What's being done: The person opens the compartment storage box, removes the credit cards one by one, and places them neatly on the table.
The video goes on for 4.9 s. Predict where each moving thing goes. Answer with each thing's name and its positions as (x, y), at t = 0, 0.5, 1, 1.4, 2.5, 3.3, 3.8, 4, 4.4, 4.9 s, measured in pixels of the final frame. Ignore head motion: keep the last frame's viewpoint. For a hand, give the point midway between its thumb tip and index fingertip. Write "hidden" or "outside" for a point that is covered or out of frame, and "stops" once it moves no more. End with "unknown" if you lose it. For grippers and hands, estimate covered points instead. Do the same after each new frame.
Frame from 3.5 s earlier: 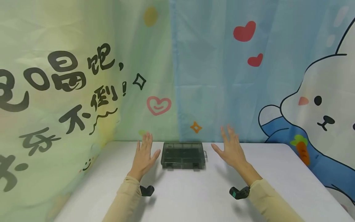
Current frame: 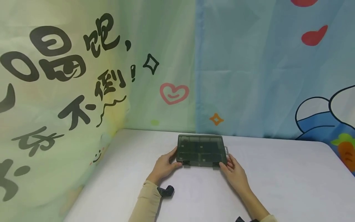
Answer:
right hand: (228, 156) (228, 156) (229, 157) (231, 161) (216, 167) (219, 167) stops

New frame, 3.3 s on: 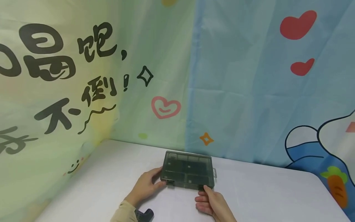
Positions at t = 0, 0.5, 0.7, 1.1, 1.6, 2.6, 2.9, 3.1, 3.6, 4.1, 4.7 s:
right hand: (205, 188) (204, 187) (205, 186) (205, 185) (205, 187) (200, 188) (198, 188) (197, 188) (200, 183) (227, 170) (220, 177)

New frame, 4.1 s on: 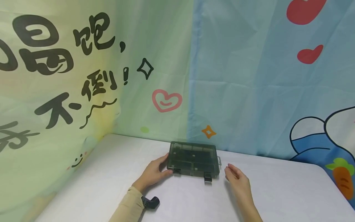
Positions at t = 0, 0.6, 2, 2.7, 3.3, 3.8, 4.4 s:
right hand: (229, 164) (222, 171) (194, 177) (181, 174) stops

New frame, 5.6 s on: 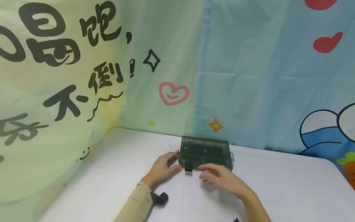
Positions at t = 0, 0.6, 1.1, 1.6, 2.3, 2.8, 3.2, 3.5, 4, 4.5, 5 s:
translucent dark green compartment storage box: (205, 154) (205, 155) (205, 158) (202, 160) (200, 161) stops
right hand: (205, 168) (238, 156) (237, 157) (235, 158) (231, 158) (230, 159) (227, 164) (227, 166) (227, 166) (227, 165) (228, 157)

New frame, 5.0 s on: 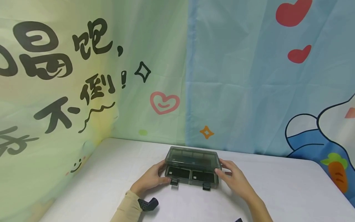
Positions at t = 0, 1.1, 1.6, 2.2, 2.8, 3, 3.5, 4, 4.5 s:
right hand: (220, 162) (221, 150) (223, 141) (222, 147) (216, 150) (217, 151) (217, 156) (217, 157) (220, 154)

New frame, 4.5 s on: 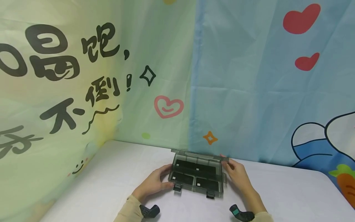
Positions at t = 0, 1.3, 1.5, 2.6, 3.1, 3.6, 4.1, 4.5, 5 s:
right hand: (223, 160) (224, 159) (224, 159) (226, 158) (211, 169) (201, 181) (195, 184) stops

